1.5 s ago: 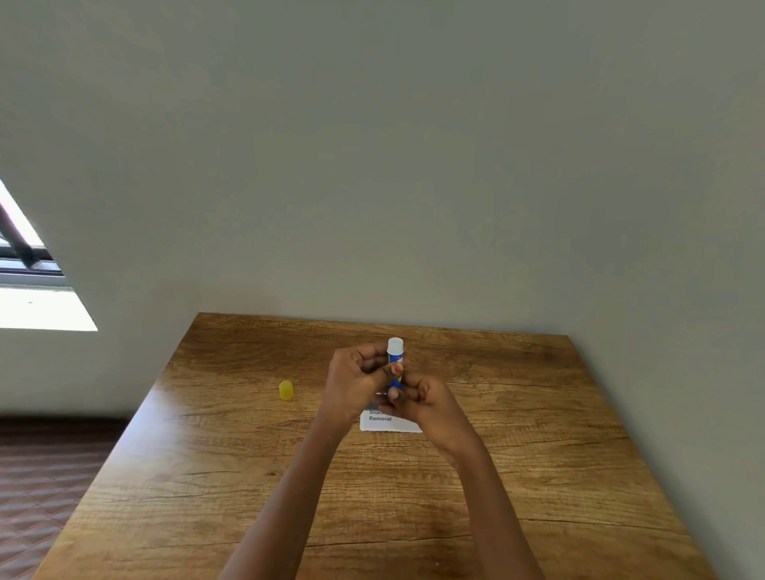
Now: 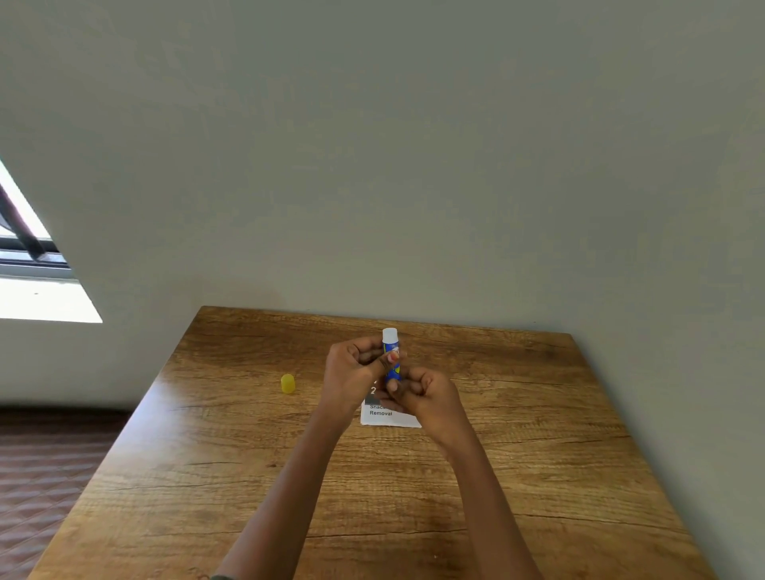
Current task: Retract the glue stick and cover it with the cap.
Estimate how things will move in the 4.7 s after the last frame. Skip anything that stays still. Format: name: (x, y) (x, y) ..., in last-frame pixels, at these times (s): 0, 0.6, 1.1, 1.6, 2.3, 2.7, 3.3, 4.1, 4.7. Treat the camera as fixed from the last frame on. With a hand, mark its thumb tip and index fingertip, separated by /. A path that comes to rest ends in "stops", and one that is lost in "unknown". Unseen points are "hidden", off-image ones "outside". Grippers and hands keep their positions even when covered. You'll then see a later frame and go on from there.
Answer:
blue glue stick: (392, 355) (389, 354) (393, 355) (395, 351) (369, 350) (372, 354) (385, 358) (380, 356) (287, 371)
yellow glue stick cap: (288, 384) (288, 384) (288, 384) (288, 384) (288, 384) (288, 384) (288, 384) (288, 384) (313, 360)
left hand: (400, 354)/(399, 342) (395, 348)/(394, 343) (402, 351)/(400, 346) (402, 346)/(400, 340) (376, 343)/(375, 337) (379, 346)/(378, 340) (391, 348)/(389, 342) (383, 349)/(385, 343) (290, 359)/(293, 355)
right hand: (384, 383)/(379, 379) (390, 376)/(382, 378) (393, 378)/(381, 378) (389, 379)/(382, 378) (376, 372)/(363, 374) (362, 375)/(364, 367) (361, 385)/(373, 371) (375, 382)/(377, 380) (300, 386)/(294, 363)

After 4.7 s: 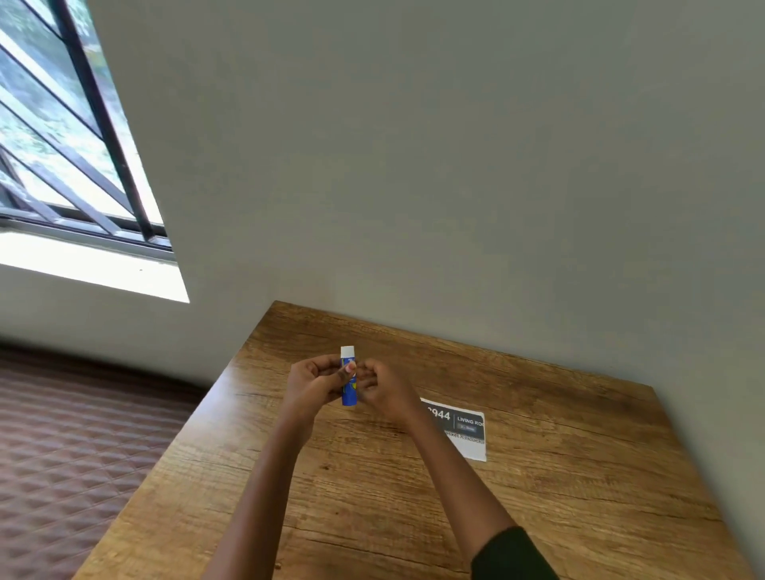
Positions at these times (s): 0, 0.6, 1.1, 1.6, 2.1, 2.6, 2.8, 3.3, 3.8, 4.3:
blue glue stick: (349, 377) (379, 393) (421, 407) (435, 418) (465, 394) (540, 420) (535, 421) (533, 422) (514, 420) (512, 420)
yellow glue stick cap: (376, 370) (406, 350) (434, 375) (443, 387) (477, 372) (556, 406) (550, 406) (545, 408) (528, 405) (524, 406)
printed paper label: (458, 431) (458, 431) (458, 431) (458, 431) (458, 431) (458, 431) (458, 431) (458, 431) (473, 419) (475, 417)
left hand: (354, 366)/(355, 362) (387, 385)/(388, 379) (433, 400)/(433, 399) (437, 414)/(445, 410) (459, 395)/(479, 377) (445, 389)/(433, 358) (428, 381)/(418, 356) (430, 396)/(422, 368) (444, 421)/(440, 386) (447, 419)/(441, 386)
right hand: (356, 392)/(353, 369) (403, 348)/(401, 340) (424, 377)/(424, 361) (444, 391)/(436, 374) (460, 384)/(473, 353) (541, 414)/(544, 413) (539, 417)/(541, 417) (526, 417)/(535, 418) (506, 426)/(512, 415) (507, 429)/(512, 408)

